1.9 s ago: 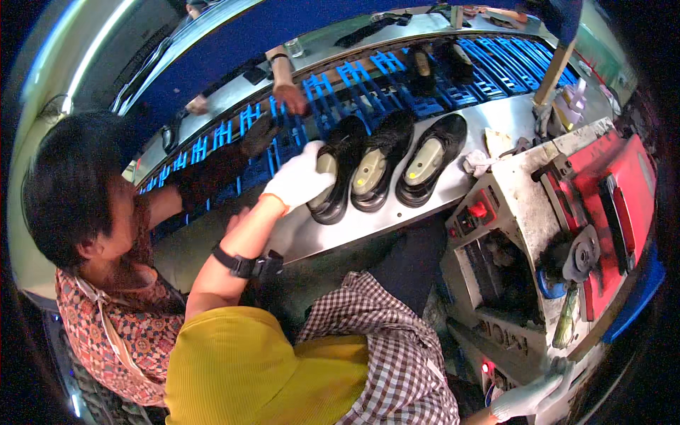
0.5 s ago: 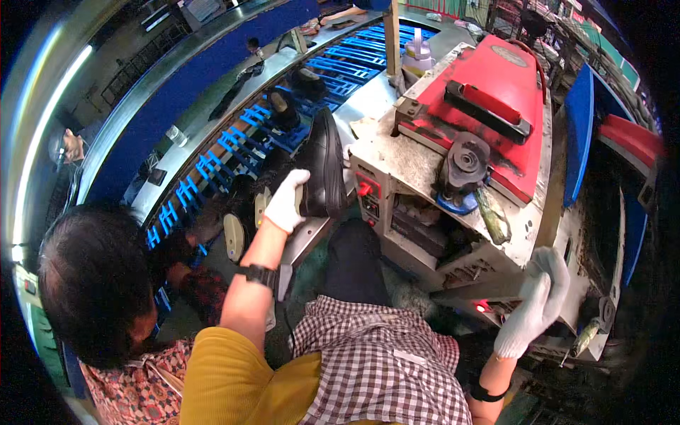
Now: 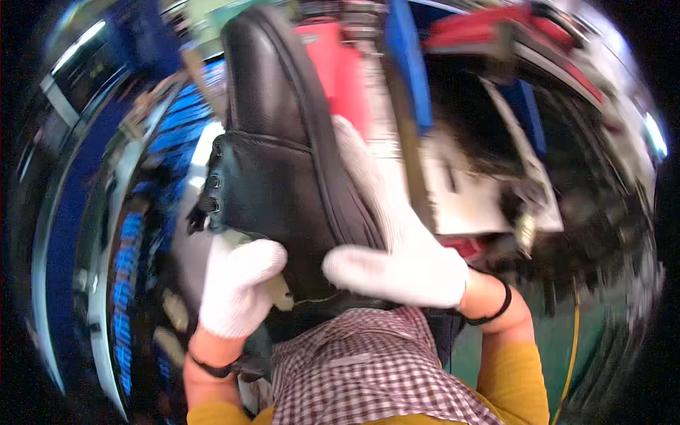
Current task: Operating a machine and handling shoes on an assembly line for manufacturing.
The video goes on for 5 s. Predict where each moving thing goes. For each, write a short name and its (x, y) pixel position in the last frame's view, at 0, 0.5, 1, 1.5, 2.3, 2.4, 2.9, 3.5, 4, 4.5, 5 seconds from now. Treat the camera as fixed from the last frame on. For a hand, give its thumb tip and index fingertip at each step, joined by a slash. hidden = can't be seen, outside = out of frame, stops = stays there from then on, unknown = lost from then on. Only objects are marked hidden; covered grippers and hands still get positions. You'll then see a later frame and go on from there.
black leather shoe on a last: (287, 170) (499, 125) (493, 131) hidden hidden hidden hidden hidden hidden hidden hidden
black leather shoe on a last: hidden hidden hidden hidden hidden hidden hidden hidden hidden (229, 109) (148, 202)
red press lid with black handle: (338, 74) (338, 74) (338, 74) (338, 74) (338, 74) (338, 74) (277, 95) (295, 96) outside (249, 6) (249, 6)
red press lid with black handle: (510, 42) (510, 42) (539, 53) (496, 93) (477, 89) stops
tape-wrapped locking lever: (336, 207) (336, 207) (336, 207) (336, 207) (336, 207) (336, 207) (334, 217) (247, 229) (252, 223) stops
tape-wrapped locking lever: (525, 232) (525, 232) (525, 232) (524, 233) (542, 216) (552, 214) stops
left hand: (285, 248)/(287, 195) outside (567, 27)/(552, 25) (537, 134)/(536, 121) (507, 167)/(510, 145) (449, 133)/(441, 121) (327, 131)/(308, 125) (322, 114)/(306, 106) outside (183, 106)/(218, 83) (133, 183)/(141, 187)
right hand: (338, 271)/(349, 129) (501, 98)/(503, 90) (482, 123)/(486, 104) (504, 244)/(511, 226) (532, 220)/(538, 208) (477, 225)/(479, 206) (320, 191)/(309, 189) (259, 241)/(255, 199) (282, 127)/(291, 83) (264, 74)/(249, 80) (432, 88)/(425, 64)

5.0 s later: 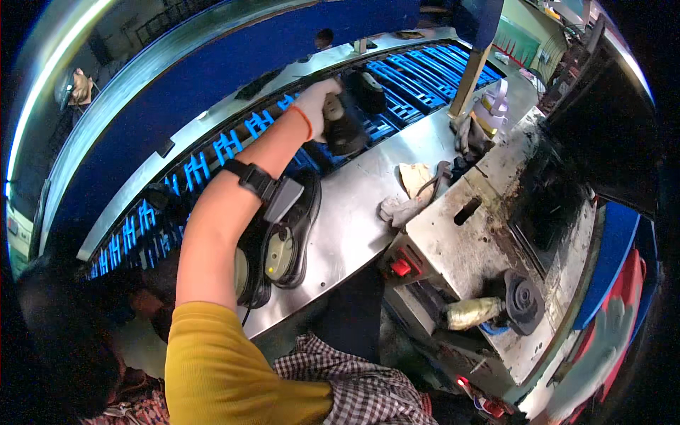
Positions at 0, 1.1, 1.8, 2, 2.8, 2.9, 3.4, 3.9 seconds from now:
black leather shoe on a last: (291, 228) (293, 231) (310, 222) (375, 205) (556, 207) (553, 210) (582, 225) hidden
black leather shoe on a last: (341, 122) (294, 117) stops
red press lid with black handle: (611, 122) (611, 122) (611, 122) (611, 122) (611, 122) (646, 159) (609, 146) (551, 202)
left hand: (340, 88)/(343, 99) (302, 236)/(271, 184) (294, 218)/(318, 213) (353, 207)/(390, 197) unknown
right hand: (618, 347)/(627, 307) (572, 361)/(577, 335) (562, 358)/(571, 315) (567, 313)/(557, 255) (548, 180)/(566, 183) (541, 185)/(562, 190) (482, 388)/(469, 348) (499, 317)/(474, 276)

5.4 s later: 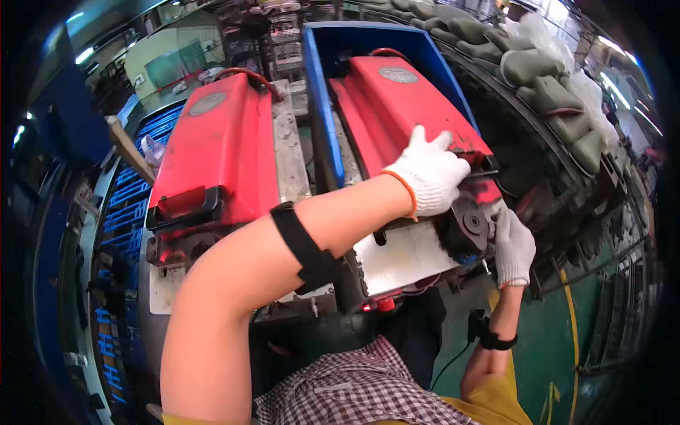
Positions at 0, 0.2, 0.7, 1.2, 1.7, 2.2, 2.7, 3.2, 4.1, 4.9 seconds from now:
red press lid with black handle: (409, 117) (409, 117) (409, 117) (409, 117) (409, 117) (409, 117) (409, 117) (409, 117) (401, 113) (464, 15)
tape-wrapped locking lever: (501, 218) (497, 214) (502, 217) (499, 219) (503, 221) (504, 221) (500, 216) (502, 214) (468, 269) (468, 270)
left hand: (451, 194)/(455, 176) (455, 197)/(457, 177) (335, 260)/(342, 222) (452, 194)/(453, 179) (455, 191)/(444, 175) (469, 184)/(449, 177) (470, 185)/(450, 179) (474, 184)/(452, 170) (468, 185)/(460, 158) (438, 48)/outside
right hand: (504, 212)/(502, 221) (506, 212)/(502, 217) (510, 205)/(508, 202) (505, 207)/(502, 202) (502, 208)/(500, 205) (505, 209)/(502, 207) (503, 210)/(503, 210) (505, 205)/(503, 202) (477, 262)/(476, 240) (435, 110)/(432, 118)

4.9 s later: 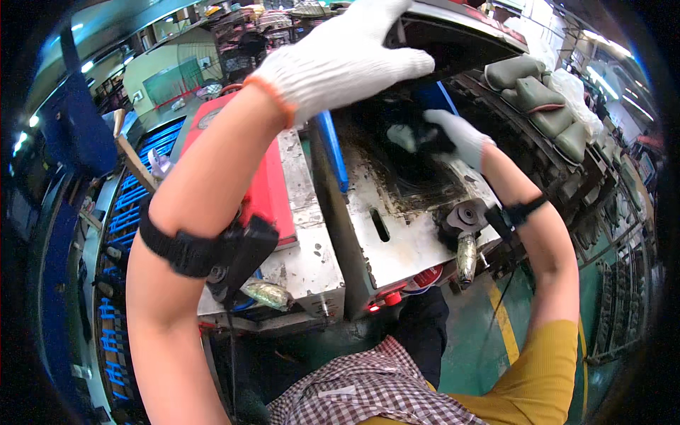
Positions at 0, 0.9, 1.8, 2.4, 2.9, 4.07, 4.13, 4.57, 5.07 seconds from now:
black leather shoe on a last: (414, 133) (120, 298) (112, 295) stops
black leather shoe on a last: (168, 413) (168, 413) (153, 405) (142, 383) (317, 231) hidden hidden hidden hidden
red press lid with black handle: (446, 32) hidden hidden hidden (393, 83) (468, 34) (383, 58) (404, 136) (398, 142)
left hand: (426, 63)/(398, 10) (104, 297)/(113, 290) (163, 402)/(154, 407) (153, 412)/(155, 391) (243, 252)/(237, 197) (450, 34)/(430, 16) (454, 56)/(435, 31) (436, 172)/(415, 143) (432, 193)/(407, 158)
right hand: (426, 117)/(424, 124) (304, 307)/(300, 258) (304, 288)/(308, 253) (286, 303)/(283, 259) (378, 241)/(339, 179) (455, 257)/(446, 223) (451, 264)/(443, 236) (452, 281)/(444, 260) (520, 215)/(517, 209)

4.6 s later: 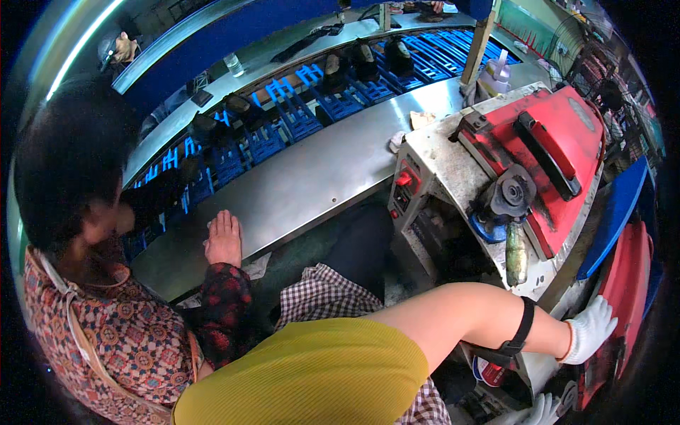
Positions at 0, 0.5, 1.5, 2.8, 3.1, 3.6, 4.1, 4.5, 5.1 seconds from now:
black leather shoe on a last: (244, 109) (244, 109) (244, 109) (252, 110) (255, 114) (354, 134) (362, 135) stops
black leather shoe on a last: (209, 130) (209, 130) (209, 130) (209, 130) (209, 130) (209, 130) (211, 122) (229, 125) (334, 154)
red press lid with black handle: (616, 303) (615, 301) (590, 248) stops
tape-wrapped locking lever: (515, 253) (515, 253) (518, 246) (521, 257) (520, 253) (516, 249) (510, 232) (513, 236) (517, 244)
left hand: (594, 345)/(612, 315) (581, 350)/(603, 315) (371, 171)/(364, 152) (257, 102)/(252, 106) (245, 118)/(250, 117) (355, 155)/(332, 131) (220, 107)/(211, 124) (235, 130)/(229, 126) (341, 175)/(315, 146)
right hand: (541, 406)/(550, 390) outside (528, 260)/(530, 251) (532, 279)/(540, 271) (531, 280)/(538, 270) (526, 269)/(529, 258) (520, 252)/(531, 248) (524, 260)/(533, 256) (521, 264)/(525, 254)

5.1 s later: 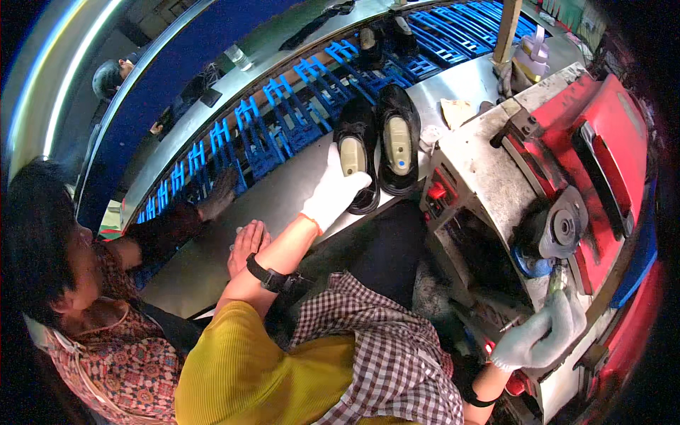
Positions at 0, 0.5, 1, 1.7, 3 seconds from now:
black leather shoe on a last: (356, 154) (350, 140) (354, 158) stops
left hand: (366, 177)/(337, 142) (405, 152)/(398, 120) (257, 118)/(235, 128) (358, 133)/(353, 110) (297, 79)/(296, 88)
right hand: (557, 303)/(562, 294) (566, 308)/(571, 295) (569, 307)/(576, 296) (566, 311)/(574, 297) (564, 312)/(570, 299)

